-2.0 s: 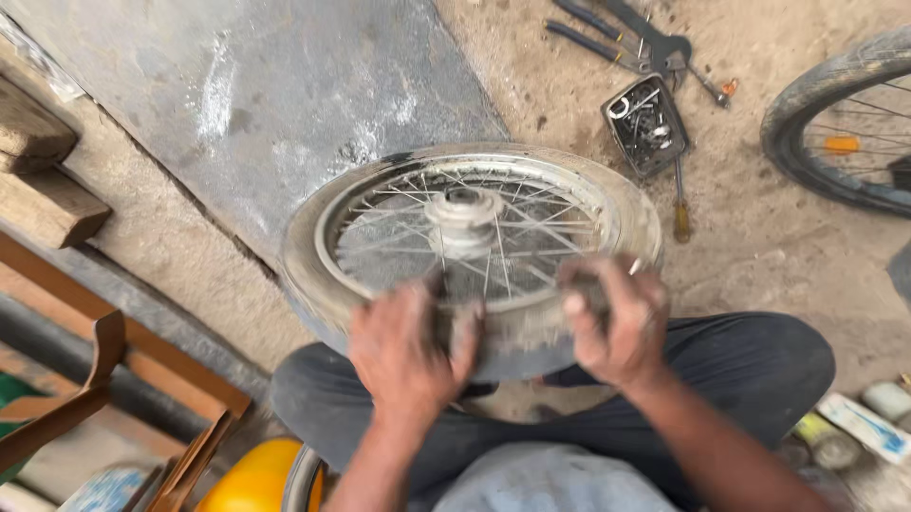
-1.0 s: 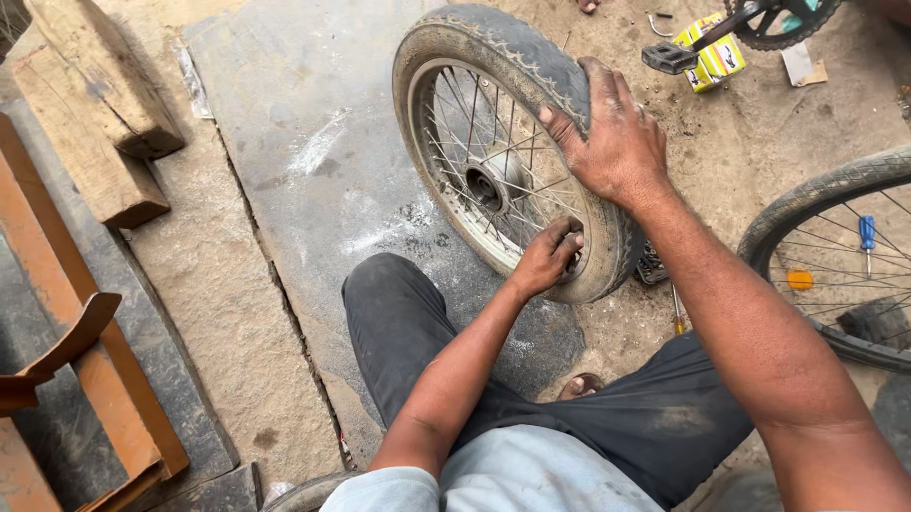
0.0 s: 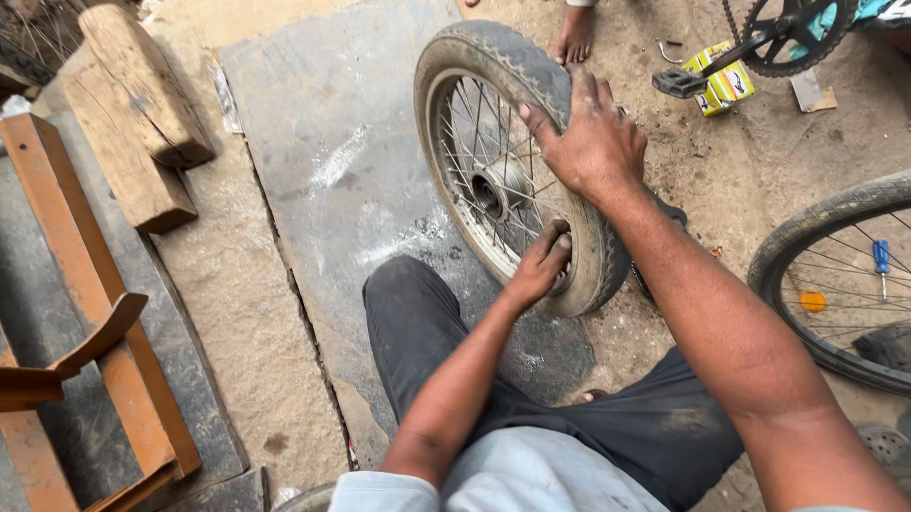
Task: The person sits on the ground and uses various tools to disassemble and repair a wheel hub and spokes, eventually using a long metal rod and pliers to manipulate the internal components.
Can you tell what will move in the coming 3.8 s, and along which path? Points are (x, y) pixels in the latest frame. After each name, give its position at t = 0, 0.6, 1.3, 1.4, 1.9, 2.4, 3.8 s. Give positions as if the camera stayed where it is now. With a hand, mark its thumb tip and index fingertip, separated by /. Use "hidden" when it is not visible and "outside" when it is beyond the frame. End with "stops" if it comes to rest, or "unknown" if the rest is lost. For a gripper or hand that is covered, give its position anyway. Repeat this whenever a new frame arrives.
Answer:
left hand: (564, 241)/(569, 231) (559, 245)/(565, 229) (565, 233)/(567, 215) (567, 243)/(569, 223) (557, 229)/(562, 218) (566, 231)/(568, 210) (579, 237)/(586, 225)
right hand: (525, 113)/(583, 65) (510, 113)/(571, 55) (513, 117)/(572, 54) (516, 114)/(577, 48) (514, 110)/(572, 53) (513, 112)/(570, 56) (521, 109)/(571, 81)

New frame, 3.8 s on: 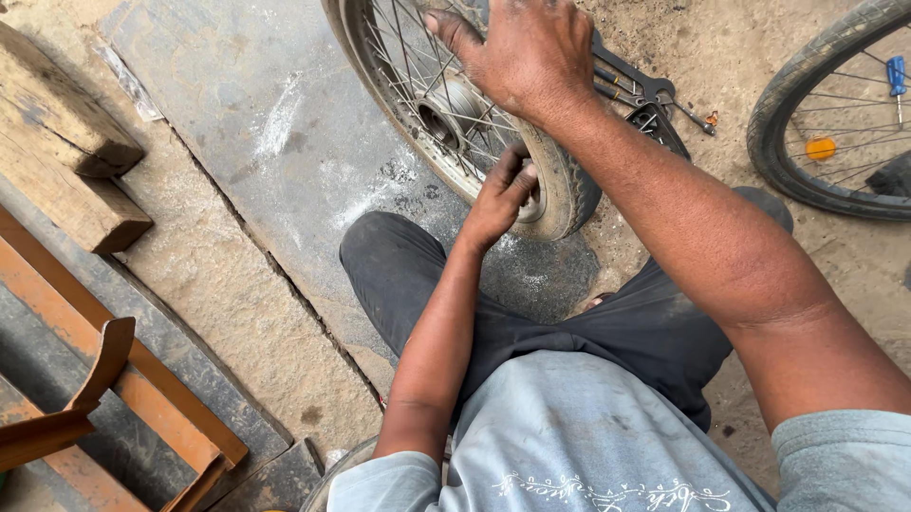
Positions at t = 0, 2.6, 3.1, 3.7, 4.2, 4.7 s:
spoked motorcycle wheel with tire: (455, 102) (423, 107) (435, 107) (438, 104) (435, 102) (495, 75)
left hand: (537, 166)/(543, 150) (524, 128)/(538, 139) (532, 138)/(540, 139) (534, 146)/(541, 135) (527, 136)/(532, 135) (587, 47)/(568, 24)
right hand: (436, 31)/outside (433, 91)/outside (434, 87)/outside (439, 66)/(488, 33) (453, 65)/(501, 54) (646, 14)/(605, 18)

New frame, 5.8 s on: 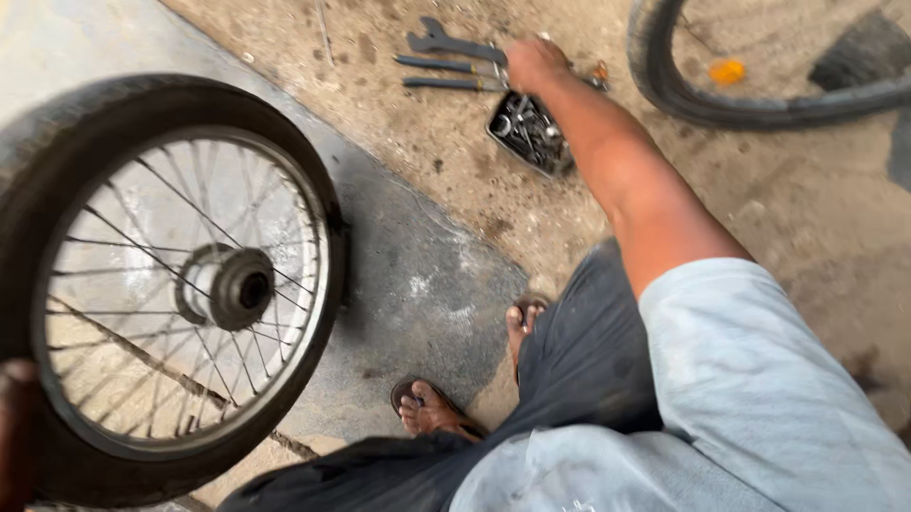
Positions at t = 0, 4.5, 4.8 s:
spoked motorcycle wheel with tire: hidden (164, 345) (150, 363)
right hand: (513, 80)/(512, 68) (300, 216)/(306, 217) (310, 219)/(312, 217)

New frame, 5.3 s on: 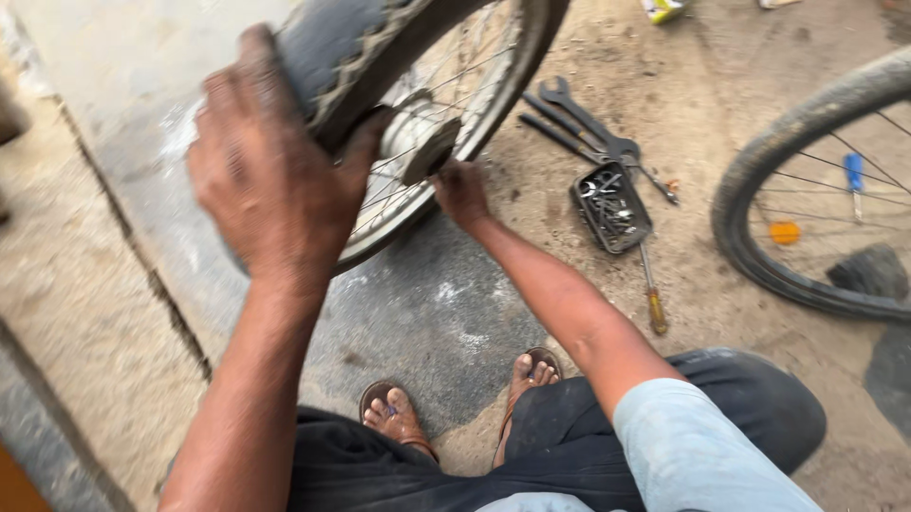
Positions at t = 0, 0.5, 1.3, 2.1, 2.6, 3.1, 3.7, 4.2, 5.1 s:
spoked motorcycle wheel with tire: (404, 128) (427, 123) (420, 127) (414, 129) (413, 130) (408, 134) stops
left hand: (370, 126)/(244, 37) (376, 126)/(260, 36) (385, 118)/(264, 34) (389, 121)/(270, 37) (390, 126)/(275, 37) (395, 119)/(277, 38) (397, 122)/(281, 48) (396, 123)/(278, 52) (393, 131)/(282, 59)
right hand: (431, 175)/(438, 174) (432, 167)/(434, 159) (432, 168)/(434, 157) (437, 167)/(436, 160) (435, 170)/(435, 159) (434, 172)/(436, 161) (435, 169)/(432, 155) (436, 173)/(437, 161) (436, 172)/(438, 161)

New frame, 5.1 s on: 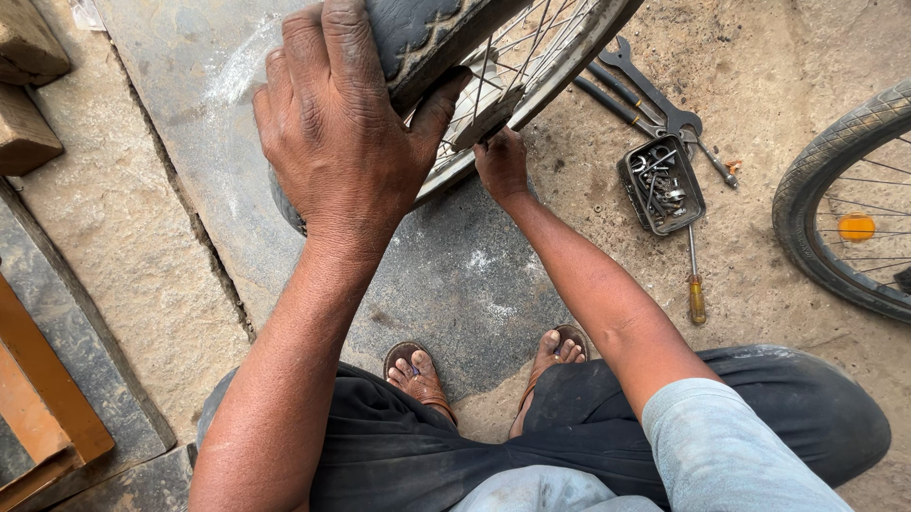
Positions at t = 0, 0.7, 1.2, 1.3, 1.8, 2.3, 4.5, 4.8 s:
spoked motorcycle wheel with tire: (465, 94) (463, 93) (458, 90) (459, 94) (453, 94) (450, 94) (400, 109) (395, 111)
left hand: (452, 84)/outside (444, 93)/outside (449, 83)/outside (447, 84)/outside (454, 86)/outside (453, 95)/outside (441, 93)/(383, 65) (435, 89)/(386, 66)
right hand: (479, 141)/(481, 130) (478, 143)/(482, 133) (479, 148)/(485, 138) (479, 146)/(486, 138) (483, 145)/(484, 144) (481, 145)/(487, 152) (473, 154)/(481, 165) (476, 155)/(479, 162)

